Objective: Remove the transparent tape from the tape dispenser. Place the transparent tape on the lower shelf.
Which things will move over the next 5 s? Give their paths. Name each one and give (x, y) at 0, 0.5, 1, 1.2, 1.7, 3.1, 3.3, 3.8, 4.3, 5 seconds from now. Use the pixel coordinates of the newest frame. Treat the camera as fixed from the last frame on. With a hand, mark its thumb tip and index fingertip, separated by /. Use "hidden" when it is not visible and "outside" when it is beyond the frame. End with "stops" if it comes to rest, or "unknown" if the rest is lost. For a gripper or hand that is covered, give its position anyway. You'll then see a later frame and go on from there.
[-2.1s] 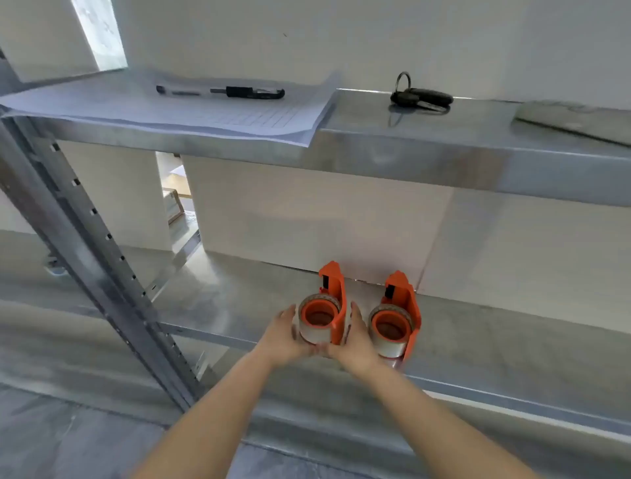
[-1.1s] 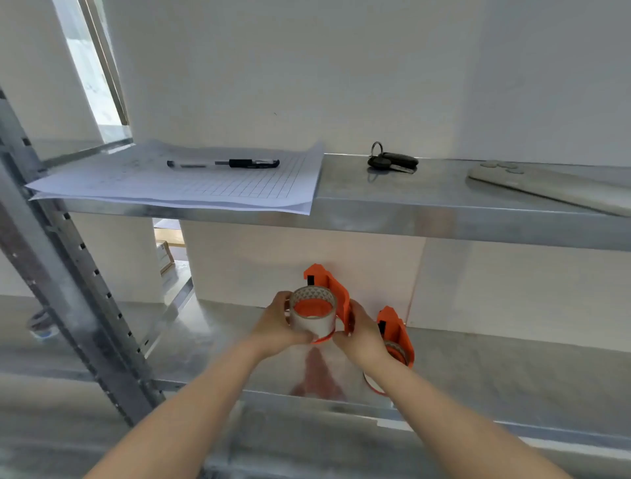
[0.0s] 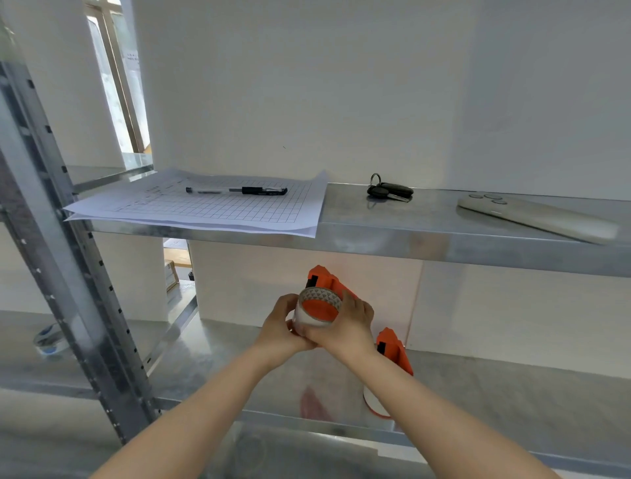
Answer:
orange tape dispenser: (325, 288) (309, 319) (294, 319) (290, 323) (306, 371) (318, 378) stops
thin transparent tape roll: (317, 309) (332, 319) (367, 305) (365, 325) (343, 355) (367, 316) (414, 316) outside outside outside
left hand: (322, 340)/(307, 299) (302, 316)/(307, 313) (271, 319)/(280, 320) (264, 334)/(274, 333) (281, 378)/(295, 378) (359, 338)/(364, 304) (405, 340)/(407, 305) outside outside outside
right hand: (295, 321)/(335, 288) (317, 321)/(333, 311) (356, 305)/(369, 300) (355, 330)/(372, 318) (338, 352)/(346, 357) (353, 335)/(381, 302) (396, 333)/(425, 304) outside outside outside

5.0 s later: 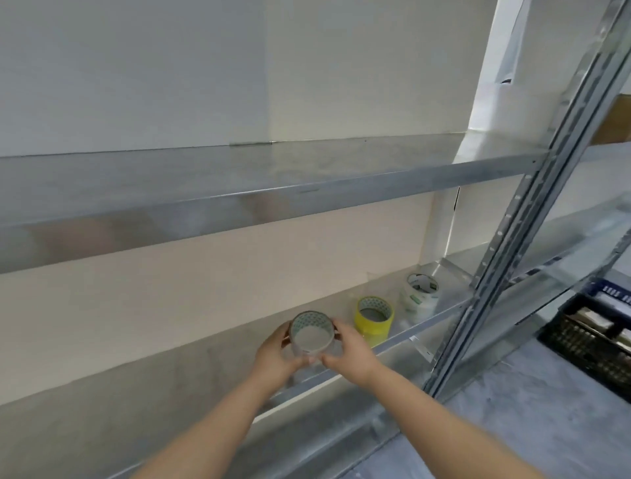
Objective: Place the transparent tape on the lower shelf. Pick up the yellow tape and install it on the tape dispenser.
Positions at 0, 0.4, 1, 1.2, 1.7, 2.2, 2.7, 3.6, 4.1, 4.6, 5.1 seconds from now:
thin transparent tape roll: (312, 336) (319, 331) (325, 323) (325, 323) (325, 323) (325, 323) (325, 323) hidden hidden hidden hidden
yellow tape roll: (373, 317) (373, 317) (373, 317) (373, 317) (372, 317) (353, 281) (216, 323) hidden hidden outside outside
left hand: (317, 363)/(303, 325) (324, 348)/(308, 326) (336, 338)/(296, 301) (380, 341)/(358, 307) (389, 334)/(366, 303) (369, 306)/(346, 271) (239, 347)/(189, 316) unknown
right hand: (316, 356)/(323, 321) (316, 349)/(320, 322) (344, 331)/(351, 285) (370, 331)/(389, 284) (372, 330)/(376, 305) (359, 300)/(362, 271) (226, 355)/(220, 299) unknown

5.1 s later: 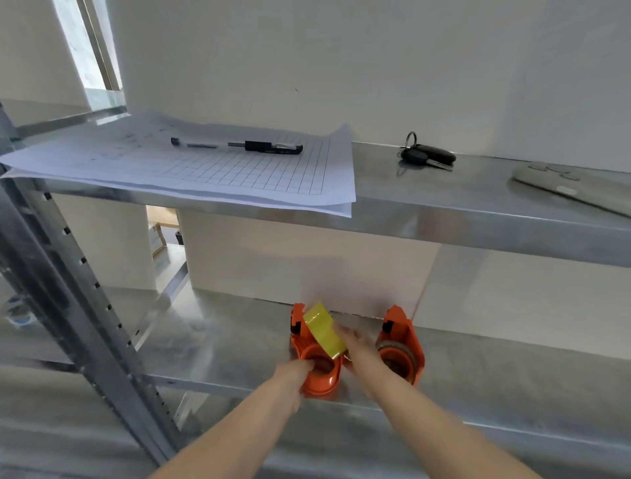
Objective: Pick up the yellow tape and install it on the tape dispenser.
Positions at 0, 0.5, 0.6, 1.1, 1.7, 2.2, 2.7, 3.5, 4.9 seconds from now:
orange tape dispenser: (314, 361) (314, 335) (312, 333) (323, 329) (340, 297) (334, 292) (328, 290) (338, 308) (338, 317)
yellow tape roll: (324, 330) (337, 322) (341, 319) (326, 305) (321, 329) (319, 326) (312, 329) (319, 340) (325, 347)
left hand: (317, 366)/(311, 365) (310, 329)/(317, 330) (303, 322)/(312, 322) (291, 281)/(329, 298) (331, 319)/(320, 312) (333, 324)/(319, 310) (324, 328)/(314, 317) (334, 337)/(322, 323) (313, 326)/(332, 322)
right hand: (329, 322)/(331, 335) (341, 317)/(339, 321) (345, 315)/(347, 317) (330, 304)/(346, 294) (343, 301)/(343, 301) (341, 291)/(347, 284) (319, 308)/(318, 300) (346, 258)/(351, 265) (338, 333)/(323, 327)

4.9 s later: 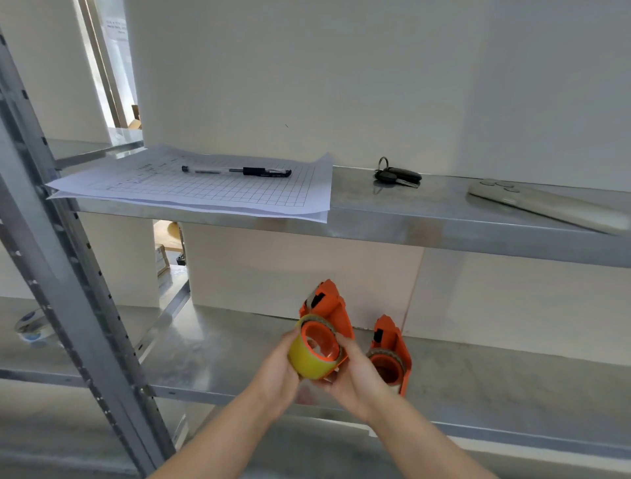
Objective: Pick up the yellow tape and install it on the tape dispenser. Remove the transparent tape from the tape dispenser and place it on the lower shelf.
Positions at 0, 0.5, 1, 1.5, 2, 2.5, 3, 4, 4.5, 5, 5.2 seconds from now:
orange tape dispenser: (326, 321) (320, 349) (316, 348) stops
orange tape dispenser: (389, 354) (389, 354) (389, 354) (389, 354) (407, 348) (414, 354) (416, 358) (405, 368) (401, 365) (396, 359) (396, 359)
thin transparent tape roll: (385, 369) (385, 369) (385, 369) (385, 369) (395, 365) (404, 367) (400, 373) (514, 390) stops
yellow tape roll: (315, 349) (311, 368) stops
left hand: (303, 329)/(322, 326) (292, 351)/(304, 359) (287, 358)/(297, 361) (376, 387)/(366, 348) (404, 392)/(380, 365) (420, 389)/(402, 366) (413, 395)/(393, 360) (405, 405)/(389, 375) (397, 397)/(387, 370) (407, 380)/(403, 341) (484, 405)/(470, 354)
right hand: (327, 336)/(314, 332) (329, 348)/(330, 351) (327, 345)/(340, 335) (399, 371)/(415, 350) (395, 384)/(396, 364) (407, 386)/(406, 369) (423, 383)/(423, 368) (496, 395)/(516, 385) (426, 414)/(416, 372) (477, 396)/(492, 358) (516, 415)/(553, 381)

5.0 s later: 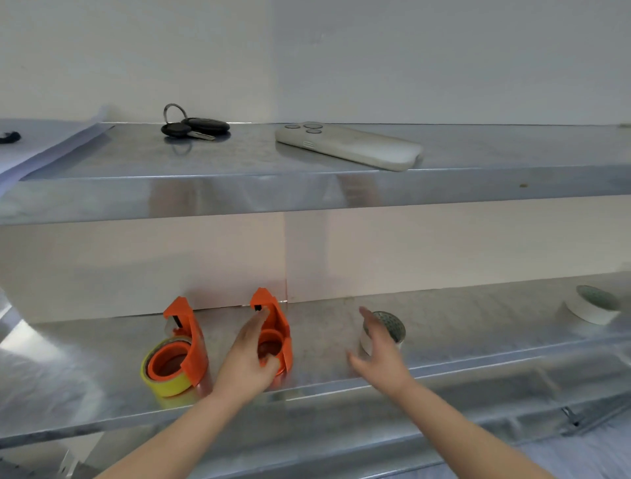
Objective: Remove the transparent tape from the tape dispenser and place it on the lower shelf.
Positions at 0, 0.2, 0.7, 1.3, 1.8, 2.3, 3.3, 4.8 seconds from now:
thin transparent tape roll: (385, 333) (385, 333) (409, 320) outside outside outside outside hidden
transparent tape roll with printed core: hidden hidden outside outside outside outside outside (435, 339)
left hand: (273, 355)/(269, 314) (349, 359)/(339, 311) (409, 342)/(406, 309) outside outside outside outside (462, 359)/(421, 331)
right hand: (344, 351)/(360, 309) (384, 357)/(417, 316) (407, 338)/(424, 316) outside outside outside outside (471, 367)/(454, 329)

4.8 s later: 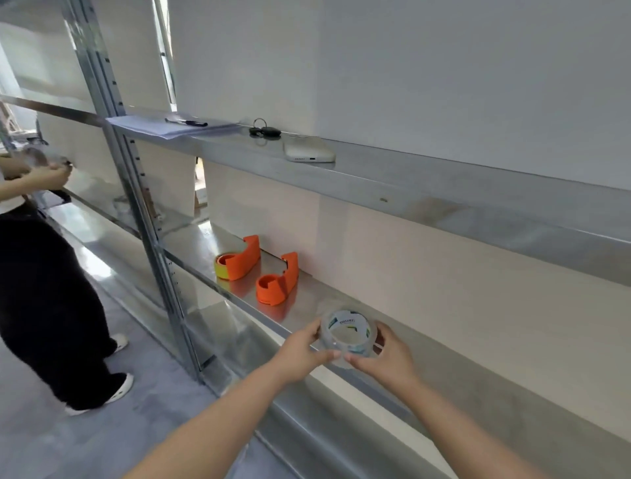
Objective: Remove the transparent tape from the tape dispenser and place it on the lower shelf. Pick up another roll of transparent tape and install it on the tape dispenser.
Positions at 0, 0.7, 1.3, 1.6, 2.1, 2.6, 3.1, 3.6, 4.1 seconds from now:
orange tape dispenser: (278, 282) (278, 282) (276, 280) (277, 272) (283, 277) (262, 273) (264, 267) (253, 270) (252, 270)
transparent tape roll with printed core: (348, 335) (329, 316) (329, 316) (329, 316) (329, 316) (325, 311) (282, 266) (265, 264) (254, 270)
left hand: (343, 353)/(337, 318) (297, 324)/(301, 303) (263, 295)/(263, 283) (263, 280)/(264, 269) (263, 255)/(271, 257) (258, 252)/(260, 258) (256, 247)/(267, 261) (248, 242)/(268, 254) (253, 263)/(268, 255)
right hand: (342, 360)/(358, 331) (319, 327)/(350, 295) (261, 287)/(272, 279) (276, 284)/(277, 278) (293, 293)/(295, 285) (304, 314)/(342, 291) (272, 252)/(285, 254) (252, 259)/(281, 255) (271, 234)/(271, 241)

